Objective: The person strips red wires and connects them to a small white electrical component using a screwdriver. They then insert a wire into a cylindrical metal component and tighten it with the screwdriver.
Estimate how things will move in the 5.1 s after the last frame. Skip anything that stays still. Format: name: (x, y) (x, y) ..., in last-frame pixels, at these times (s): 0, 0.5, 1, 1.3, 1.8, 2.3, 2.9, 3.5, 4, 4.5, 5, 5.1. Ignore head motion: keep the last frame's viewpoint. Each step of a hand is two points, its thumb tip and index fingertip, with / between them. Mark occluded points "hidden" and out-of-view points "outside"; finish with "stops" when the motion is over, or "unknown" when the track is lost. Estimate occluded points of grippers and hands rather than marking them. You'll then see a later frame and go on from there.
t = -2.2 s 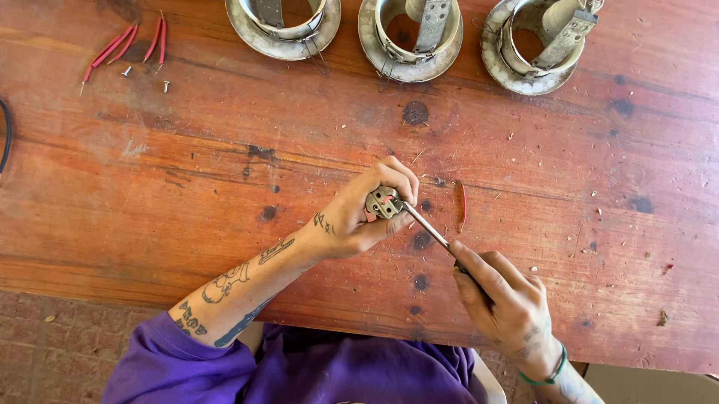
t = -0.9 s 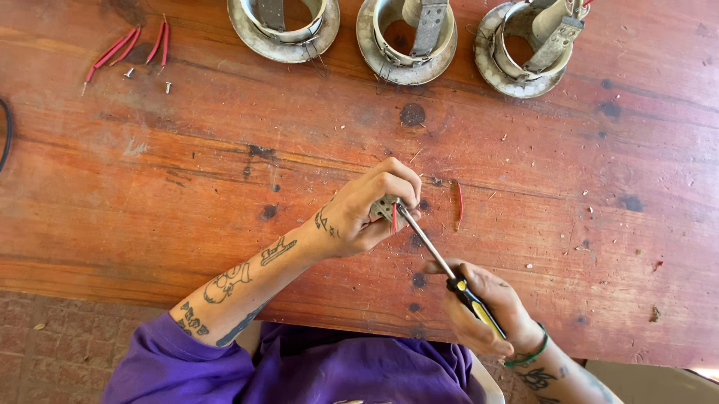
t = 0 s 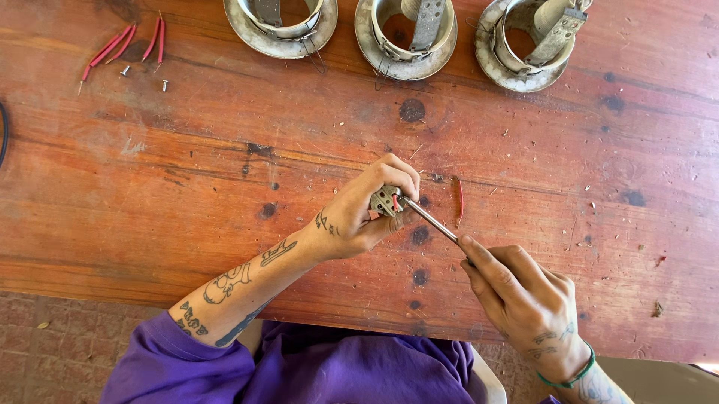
small white ceramic lamp socket: (386, 201) (388, 201) (386, 198) (396, 181) (398, 176) (397, 180) (397, 180) (397, 180) (397, 180) (424, 202) stops
screwdriver with black and yellow handle: (460, 244) (459, 244) (460, 254) (531, 183) (520, 181) stops
short red wire: (460, 200) (460, 200) (460, 200) (460, 200) (462, 196) (517, 194) (509, 238) (476, 244) (533, 207) (491, 219) (472, 221) (471, 222)
left hand: (411, 212)/(414, 199) (413, 212)/(415, 199) (418, 211)/(415, 192) (414, 196)/(414, 167) (414, 194)/(406, 160) (403, 211)/(386, 159) (464, 247)/(456, 253) (443, 267)/(440, 276) (426, 200)/(403, 157) (431, 218)/(441, 179) (433, 212)/(439, 175) (435, 212)/(441, 175)
right hand: (468, 262)/(468, 238) (469, 263)/(466, 239) (477, 250)/(439, 239) (529, 206)/(536, 182) (460, 201)/(474, 197) (508, 190)/(505, 166) (498, 224)/(493, 221) (470, 235)/(461, 240) (527, 212)/(518, 203) (485, 239)/(480, 235) (469, 242)/(461, 242) (468, 242)/(461, 242)

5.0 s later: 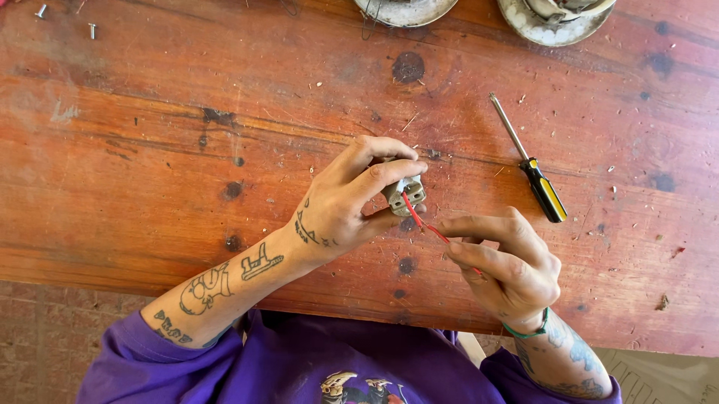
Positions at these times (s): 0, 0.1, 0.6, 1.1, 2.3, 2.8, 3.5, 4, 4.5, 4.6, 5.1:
small white ceramic lamp socket: (404, 193) (406, 195) (407, 197) (410, 201) (369, 150) stops
short red wire: (453, 246) (451, 246) (449, 244) (466, 232) (507, 223) (508, 252) (492, 229) (500, 233) (499, 229) (496, 229) (527, 216)
left hand: (417, 205)/(424, 164) (419, 205)/(427, 164) (424, 207)/(429, 171) (427, 212)/(433, 177) (371, 191)/(366, 178) (431, 228)/(435, 230) (430, 231)/(421, 250) (437, 235)/(424, 241) (437, 235)/(427, 241) (435, 234)/(424, 240) (432, 240)/(429, 241)
right hand: (454, 251)/(444, 249) (454, 249)/(444, 249) (448, 250)/(440, 244) (467, 234)/(461, 224) (497, 218)/(494, 208) (490, 219)/(485, 213) (451, 211)/(450, 213) (459, 217)/(449, 213) (465, 217)/(457, 214) (467, 216)/(458, 216) (483, 208)/(477, 202)

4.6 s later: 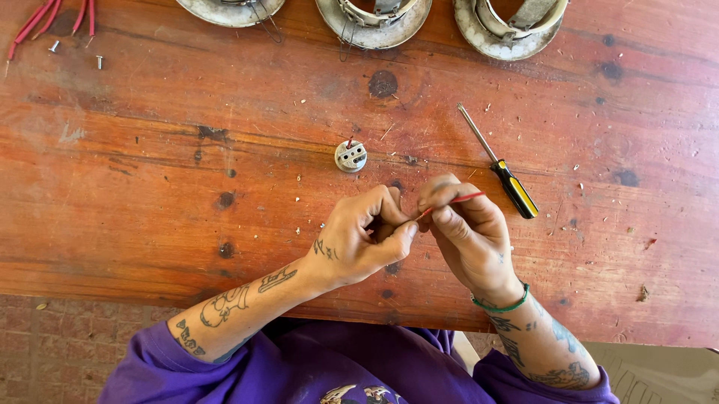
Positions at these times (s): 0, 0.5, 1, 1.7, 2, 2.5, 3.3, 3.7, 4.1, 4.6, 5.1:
small white ceramic lamp socket: (351, 156) (351, 156) (351, 156) (404, 189) (404, 190) (401, 188) (407, 197) (406, 193) (372, 163) (350, 176) (354, 180)
screwdriver with black and yellow handle: (498, 164) (498, 164) (498, 164) (498, 164) (498, 164) (498, 164) (498, 164) (498, 164) (498, 165) (481, 231) (449, 244)
short red wire: (449, 203) (469, 189) (475, 193) (464, 229) (459, 230) (454, 236) (439, 235) (418, 225) (348, 167) (329, 177) (335, 181)
left hand: (414, 228)/(404, 233) (409, 231)/(406, 232) (374, 185)/(352, 129) (415, 207)/(421, 166) (415, 204)/(419, 165) (420, 205)/(417, 167) (419, 209)/(419, 171) (419, 210)/(424, 165) (389, 189)/(395, 134) (386, 192)/(380, 172) (387, 195)/(384, 169)
right hand: (440, 209)/(434, 210) (456, 202)/(450, 198) (460, 207)/(454, 197) (440, 211)/(439, 209) (435, 214)/(434, 212) (434, 215)/(428, 217) (415, 213)/(426, 210) (408, 219)/(417, 194) (476, 192)/(502, 155) (478, 265)/(498, 231) (458, 257)/(461, 251)

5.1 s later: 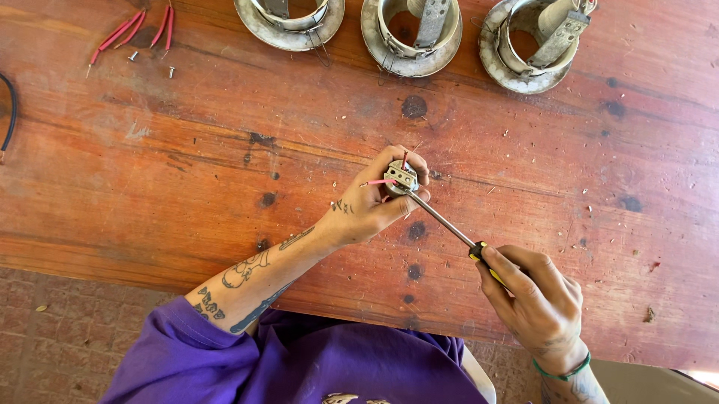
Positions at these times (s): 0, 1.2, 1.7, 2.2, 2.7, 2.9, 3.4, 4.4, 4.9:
screwdriver with black and yellow handle: (474, 247) (475, 235) (475, 236) (476, 236) (466, 233) (459, 246) (465, 234) (454, 256) (457, 233)
short red wire: (380, 182) (390, 199) (391, 199) (394, 200) (389, 198) (394, 204) (390, 190) (395, 208) (392, 195)
right hand: (483, 259)/(488, 251) (473, 248)/(494, 233) (476, 244)/(487, 233) (474, 245)/(489, 234) (463, 248)/(476, 232) (472, 237)/(449, 260) (479, 250)/(471, 237) (470, 249)/(439, 236) (470, 255)/(459, 230)

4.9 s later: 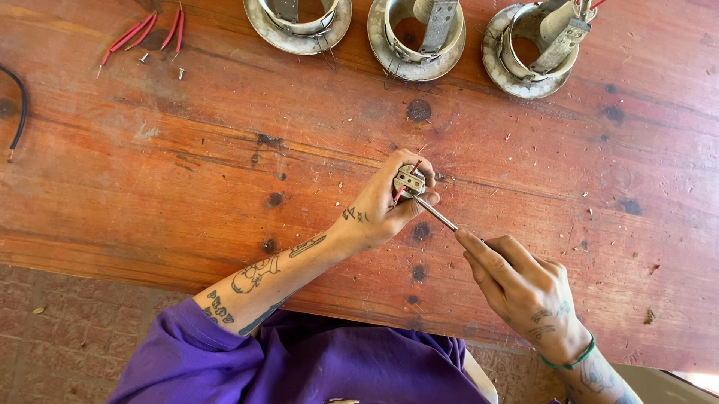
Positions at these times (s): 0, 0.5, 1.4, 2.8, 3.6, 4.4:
screwdriver with black and yellow handle: (461, 233) (466, 229) (461, 258) (462, 232) (456, 231) (460, 223)
left hand: (437, 198)/(429, 177) (433, 198)/(427, 179) (434, 202)/(430, 178) (429, 198)/(428, 179) (430, 195)/(427, 172) (422, 194)/(424, 170)
right hand: (474, 255)/(462, 231) (492, 245)/(459, 225) (461, 273)/(456, 241) (486, 251)/(459, 230) (459, 250)/(455, 226) (504, 235)/(455, 222)

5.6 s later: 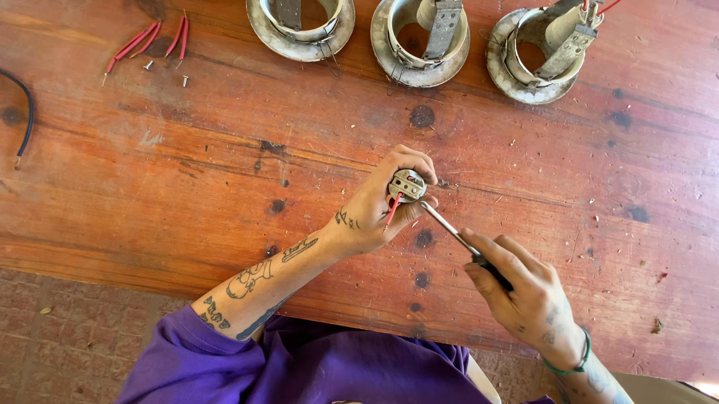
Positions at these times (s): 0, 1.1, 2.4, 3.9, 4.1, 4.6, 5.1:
small white ceramic lamp socket: (407, 186) (370, 226) (143, 245) (391, 168) (409, 174) (393, 171) (391, 178)
screwdriver with black and yellow handle: (472, 250) (491, 176) stops
short red wire: (393, 210) (385, 253) (193, 253) (360, 195) hidden hidden hidden
small silver screw: (148, 65) (148, 65) hidden hidden (446, 182) hidden hidden
left hand: (434, 200)/(432, 178) (378, 255)/(391, 207) (161, 256)/(126, 223) (414, 190)/(411, 144) (413, 181)/(422, 135) (398, 173)/(397, 150) (391, 171)/(398, 152)
right hand: (470, 269)/(468, 232) (426, 202)/(419, 183) (199, 86)/(190, 93) (424, 212)/(419, 193) (457, 190)/(451, 179) (408, 188)/(410, 170) (398, 168)/(407, 171)

